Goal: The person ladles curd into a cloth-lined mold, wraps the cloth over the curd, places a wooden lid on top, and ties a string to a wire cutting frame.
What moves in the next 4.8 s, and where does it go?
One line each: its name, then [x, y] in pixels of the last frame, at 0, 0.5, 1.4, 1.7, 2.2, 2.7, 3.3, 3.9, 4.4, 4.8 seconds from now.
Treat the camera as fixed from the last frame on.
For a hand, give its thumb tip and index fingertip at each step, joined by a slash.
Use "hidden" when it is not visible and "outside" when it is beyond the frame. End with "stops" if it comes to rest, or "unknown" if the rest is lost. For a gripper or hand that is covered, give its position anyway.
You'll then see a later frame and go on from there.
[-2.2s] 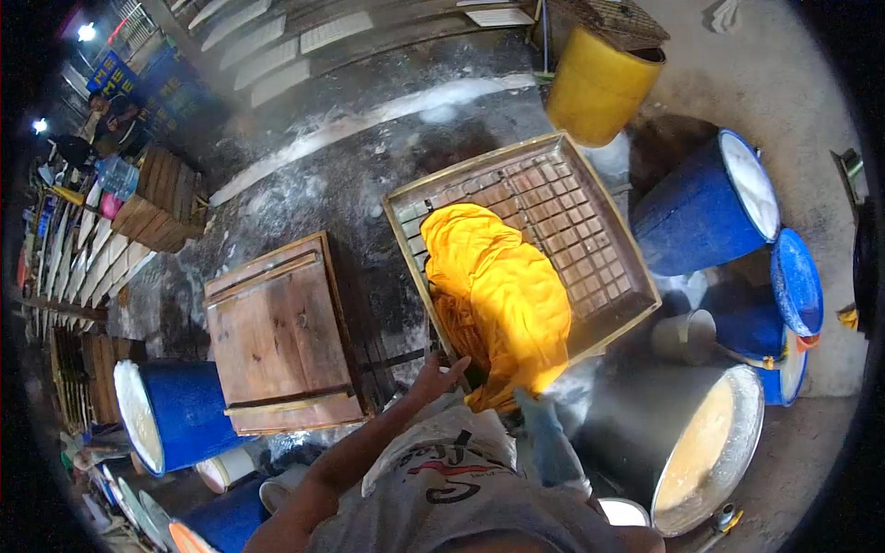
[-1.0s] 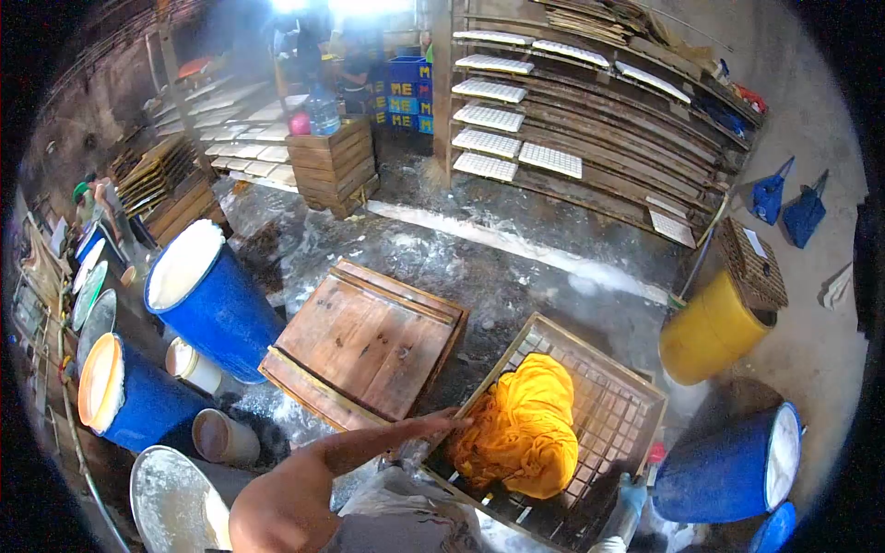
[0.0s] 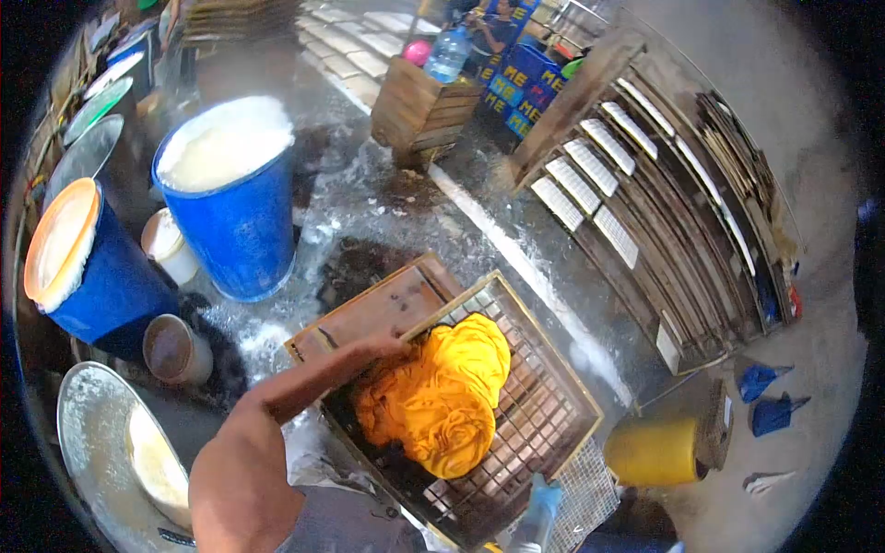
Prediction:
square wooden mold box: [467, 412] [432, 373] [452, 380] [468, 384] stops
large yellow cloth: [440, 395] [407, 347] [428, 353] [437, 352] [440, 342] [605, 458] outside outside outside outside
wire grid cutting frame: [509, 423] [476, 380] [498, 387] [486, 399] stops
left hand: [412, 353]/[413, 347] [381, 271]/[384, 279] [388, 284]/[378, 295] [383, 364]/[382, 350] [413, 356]/[403, 337] [568, 277]/[572, 274] unknown
right hand: [535, 477]/[543, 478] [513, 426]/[523, 435] [560, 432]/[567, 430] [501, 411]/[529, 385] [463, 359]/[475, 344] [685, 546]/[678, 532] outside outside outside unknown

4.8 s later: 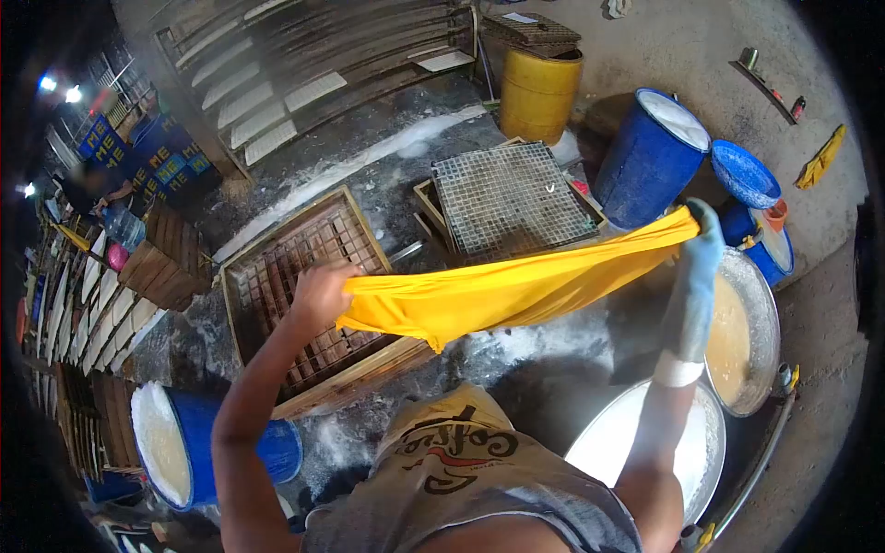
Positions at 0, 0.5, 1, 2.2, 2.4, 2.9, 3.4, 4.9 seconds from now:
large yellow cloth: [505, 293] [545, 299] [438, 342] [277, 278] [309, 304] [292, 301] [314, 309] [324, 282]
left hand: [355, 290]/[354, 277] [378, 345]/[367, 334] [173, 402]/[170, 394] [168, 263]/[169, 265] [209, 282]/[208, 279] [192, 288]/[197, 291] [269, 416]/[260, 392] [347, 225]/[346, 208]
right hand: [688, 228]/[690, 201] [748, 197]/[735, 172] [735, 179]/[726, 154] [366, 113]/[358, 102] [334, 175]/[343, 155] [236, 298]/[227, 277] [255, 340]/[247, 321] [348, 168]/[344, 160]

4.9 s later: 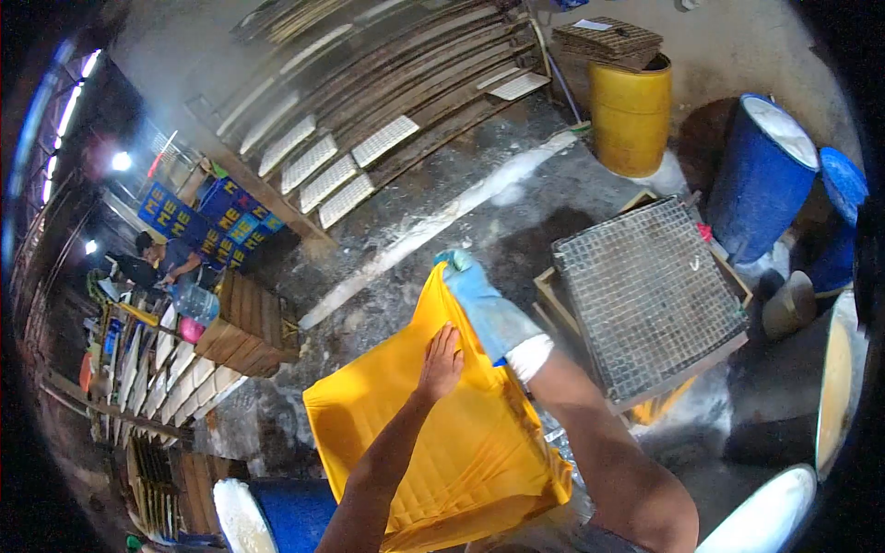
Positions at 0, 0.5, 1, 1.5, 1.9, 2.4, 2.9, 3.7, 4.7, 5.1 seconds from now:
large yellow cloth: [436, 429] [439, 435] [440, 443] [441, 444] [446, 437] [457, 423] [344, 458] [373, 475] [367, 478] [285, 490]
left hand: [459, 356]/[456, 335] [476, 357]/[467, 333] [442, 349]/[446, 340] [441, 342]/[442, 339] [491, 314]/[489, 306] [451, 266]/[453, 268] [255, 374]/[262, 367] [411, 366]/[409, 365] [338, 412]/[324, 402] outside/[335, 535]
right hand: [451, 275]/[444, 264] [561, 444]/[557, 439] [593, 468]/[588, 466] [607, 478]/[597, 473] [591, 497]/[586, 487] [575, 517]/[573, 507] [434, 536]/[428, 528] [487, 518]/[483, 506] [442, 524]/[451, 508] [282, 531]/[279, 527]

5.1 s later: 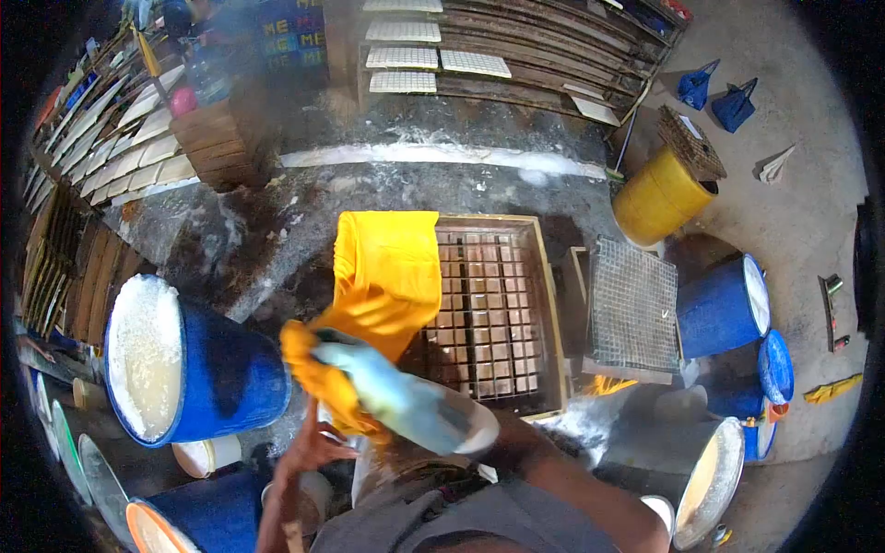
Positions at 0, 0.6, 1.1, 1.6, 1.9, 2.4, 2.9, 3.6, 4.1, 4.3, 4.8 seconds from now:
large yellow cloth: [371, 301] [231, 261] [413, 95] [683, 217] [659, 315] stops
wire grid cutting frame: [462, 315] [462, 315] [462, 315] [462, 315] [462, 315] [445, 319] [446, 319] [464, 322] [448, 327] [416, 313] [447, 332]
left hand: [340, 439]/[323, 390] [161, 241]/[168, 215] [309, 275]/[280, 238] [338, 318]/[314, 295] [410, 329]/[403, 307] [427, 337]/[426, 323] [422, 335]/[418, 310] [436, 331]/[434, 299] [413, 333]/[408, 303] [394, 326]/[390, 295] [449, 329]/[427, 309]
right hand: [321, 365]/[306, 358] [200, 265]/[203, 235] outside [692, 222]/[685, 216] [669, 350]/[670, 344] [625, 359]/[627, 352] [613, 359]/[617, 349] [607, 356]/[609, 347] [610, 351]/[611, 341] [607, 354]/[611, 343] [606, 362]/[607, 351]

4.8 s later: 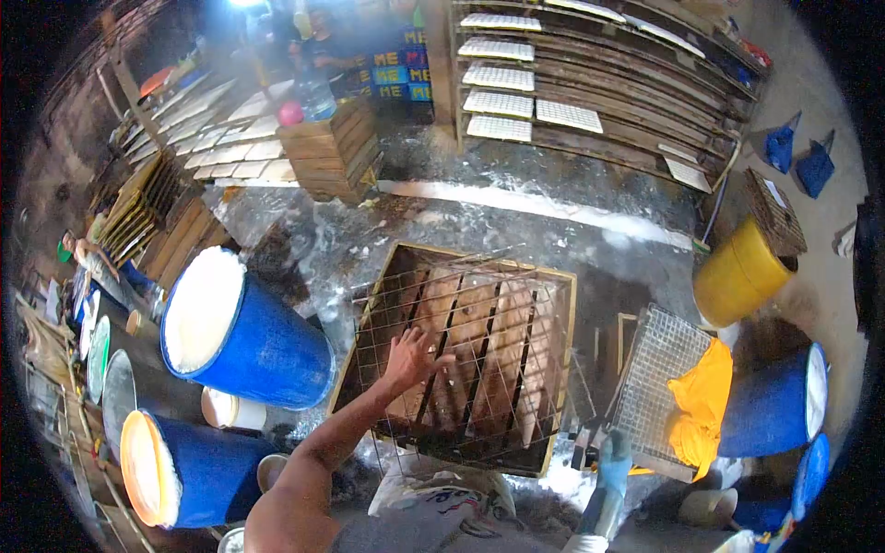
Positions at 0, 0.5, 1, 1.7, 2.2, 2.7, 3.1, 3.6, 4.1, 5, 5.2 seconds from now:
left hand: [447, 359]/[434, 336] [474, 271]/[472, 261] [474, 270]/[472, 263] [452, 267]/[453, 262] [444, 280]/[442, 274] [444, 283]/[443, 276] [442, 283]/[441, 277] [458, 277]/[458, 271] [460, 280]/[459, 274] [483, 272]/[484, 266] [492, 277]/[497, 269]
right hand: [606, 439]/[613, 428] [590, 445]/[595, 435] [554, 447]/[564, 438] stops

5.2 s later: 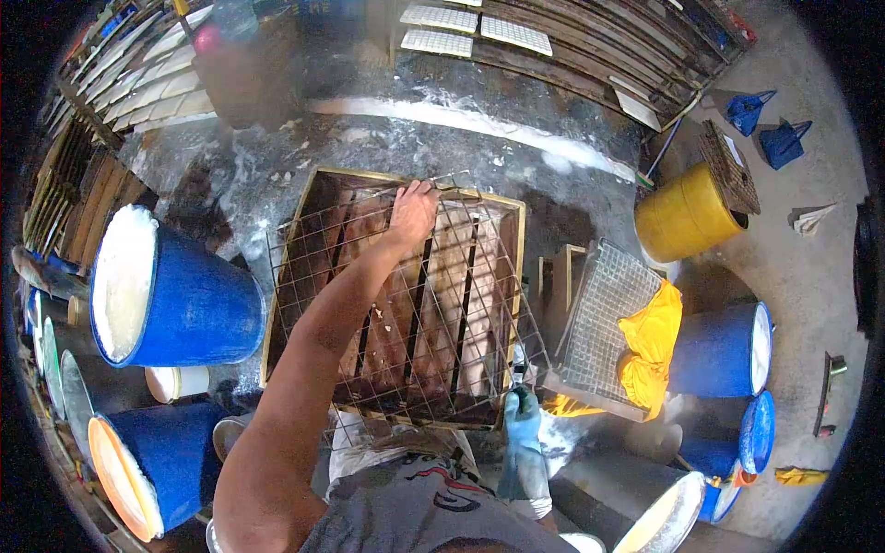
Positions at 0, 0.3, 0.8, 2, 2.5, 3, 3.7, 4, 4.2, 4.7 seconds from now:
left hand: [430, 205]/[435, 196] [431, 207]/[436, 197] [321, 306]/[317, 278] [166, 315]/[170, 307] [178, 185]/[184, 181] [243, 104]/[251, 105] [349, 77]/[352, 82] [351, 94]/[351, 100] [368, 95]/[367, 97] [342, 143]/[347, 146]
right hand: [513, 395]/[516, 388] [511, 395]/[512, 391] [553, 373]/[558, 363] [176, 288]/[181, 279] [218, 162]/[225, 165] [293, 105]/[299, 102] [326, 187]/[323, 195] [307, 211]/[303, 216] [295, 186]/[294, 187] [282, 234]/[283, 238]

